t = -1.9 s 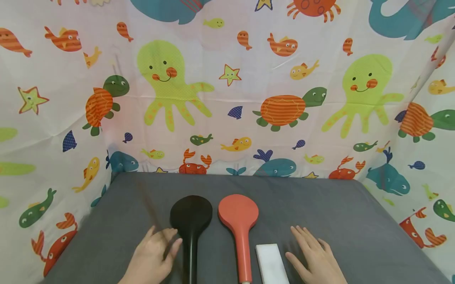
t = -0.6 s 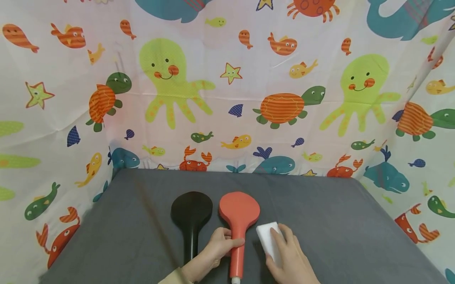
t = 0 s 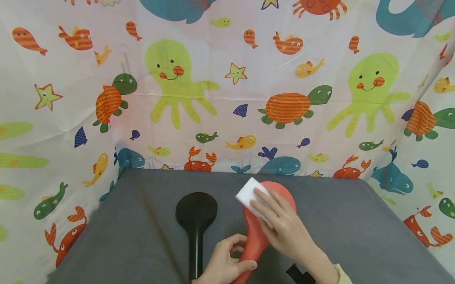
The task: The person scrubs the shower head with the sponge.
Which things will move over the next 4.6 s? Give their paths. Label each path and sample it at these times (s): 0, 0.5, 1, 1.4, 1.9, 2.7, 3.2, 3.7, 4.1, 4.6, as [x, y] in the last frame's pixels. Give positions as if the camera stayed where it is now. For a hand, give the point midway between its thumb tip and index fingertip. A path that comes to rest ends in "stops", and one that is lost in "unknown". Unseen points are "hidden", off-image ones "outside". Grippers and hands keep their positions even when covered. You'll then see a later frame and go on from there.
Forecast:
coral red shower head: [261, 229] [259, 212] [262, 224] [254, 212] [261, 223] [257, 217] [252, 210] [253, 215] [248, 209] [264, 225]
white sponge: [255, 198] [248, 210] [280, 179] [259, 209] [292, 181] [281, 195] [272, 206] [289, 186] [258, 213] [298, 179]
left hand: [257, 250] [254, 243] [256, 246] [253, 238] [256, 244] [254, 240] [252, 236] [251, 236] [249, 234] [256, 244]
right hand: [257, 210] [251, 224] [274, 189] [263, 223] [289, 191] [284, 208] [274, 220] [288, 195] [263, 225] [304, 184]

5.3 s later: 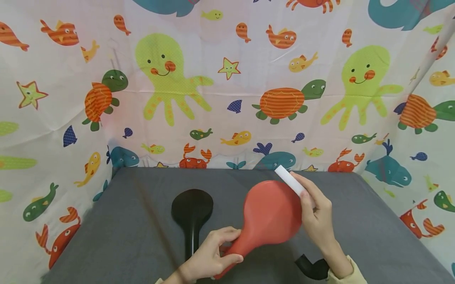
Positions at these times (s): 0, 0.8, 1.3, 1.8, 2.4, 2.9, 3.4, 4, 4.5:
coral red shower head: [261, 226] [245, 213] [246, 215] [241, 218] [244, 215] [243, 216] [250, 206] [250, 212] [245, 220]
white sponge: [290, 181] [287, 183] [289, 187] [251, 201] [268, 192] [261, 198] [298, 191] [277, 204] [253, 205]
left hand: [248, 242] [233, 228] [228, 224] [226, 222] [228, 221] [228, 221] [238, 222] [249, 235] [251, 236]
right hand: [298, 183] [291, 187] [291, 186] [256, 213] [267, 204] [262, 211] [299, 189] [277, 202] [253, 214]

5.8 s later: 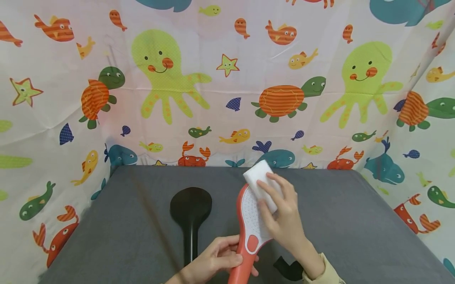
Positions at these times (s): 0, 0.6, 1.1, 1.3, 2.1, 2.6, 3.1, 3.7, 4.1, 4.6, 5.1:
coral red shower head: [252, 230] [246, 221] [239, 211] [243, 219] [236, 205] [221, 196] [231, 198] [220, 196] [222, 197] [216, 200] [232, 209]
white sponge: [262, 184] [247, 199] [257, 205] [247, 204] [252, 210] [241, 248] [246, 213] [236, 250] [236, 223] [231, 257] [258, 209]
left hand: [250, 246] [247, 237] [242, 229] [248, 237] [239, 225] [227, 212] [238, 222] [225, 210] [229, 213] [227, 216] [238, 227]
right hand: [259, 192] [249, 207] [257, 208] [247, 209] [250, 218] [243, 258] [244, 222] [236, 259] [236, 237] [234, 267] [258, 210]

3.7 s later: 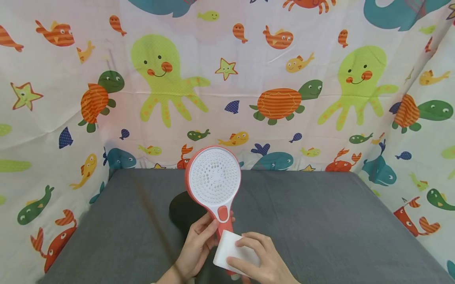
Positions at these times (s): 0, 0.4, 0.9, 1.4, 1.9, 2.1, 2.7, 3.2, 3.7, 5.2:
coral red shower head: [219, 199] [221, 200] [215, 203] [230, 212] [218, 202] [227, 209] [222, 207] [228, 208] [209, 207] [217, 201]
white sponge: [235, 252] [235, 226] [230, 259] [257, 212] [243, 248] [249, 228] [242, 238] [244, 234] [230, 250] [225, 227]
left hand: [224, 213] [228, 216] [225, 218] [236, 229] [226, 219] [233, 225] [230, 222] [230, 220] [224, 217] [224, 215]
right hand: [235, 262] [235, 240] [233, 270] [256, 213] [243, 242] [250, 222] [241, 237] [242, 236] [230, 256] [227, 238]

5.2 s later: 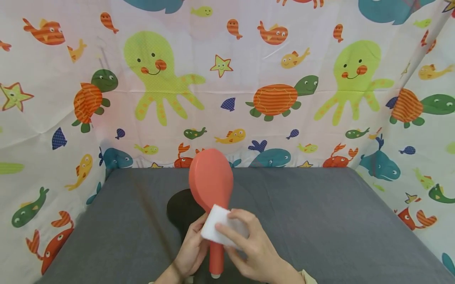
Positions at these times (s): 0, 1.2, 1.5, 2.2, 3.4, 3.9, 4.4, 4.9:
coral red shower head: [214, 200] [214, 204] [207, 198] [210, 201] [210, 201] [204, 202] [219, 209] [211, 204]
white sponge: [223, 226] [228, 224] [218, 266] [219, 245] [227, 237] [230, 249] [243, 220] [233, 251]
left hand: [221, 214] [219, 214] [212, 206] [213, 209] [212, 207] [208, 208] [221, 217] [214, 212]
right hand: [224, 237] [228, 234] [218, 274] [222, 252] [228, 237] [229, 248] [245, 214] [234, 240]

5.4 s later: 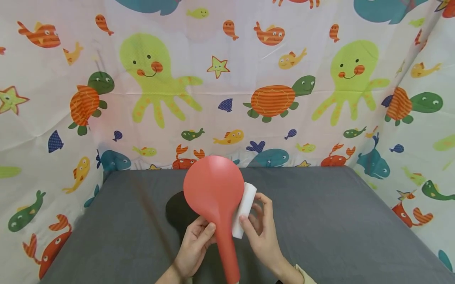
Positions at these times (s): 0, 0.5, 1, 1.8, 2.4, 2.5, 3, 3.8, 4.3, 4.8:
coral red shower head: [219, 211] [192, 196] [207, 205] [233, 221] stops
white sponge: [244, 209] [226, 252] [215, 249] [272, 239] [275, 247] [274, 247] [274, 249] [274, 249] [273, 248] [266, 227]
left hand: [219, 218] [195, 200] [211, 210] [236, 220] [239, 221] [237, 223] [232, 228] [181, 232] [191, 238] [193, 235]
right hand: [246, 206] [227, 247] [216, 255] [272, 238] [271, 249] [271, 250] [272, 250] [268, 241] [269, 249] [262, 228]

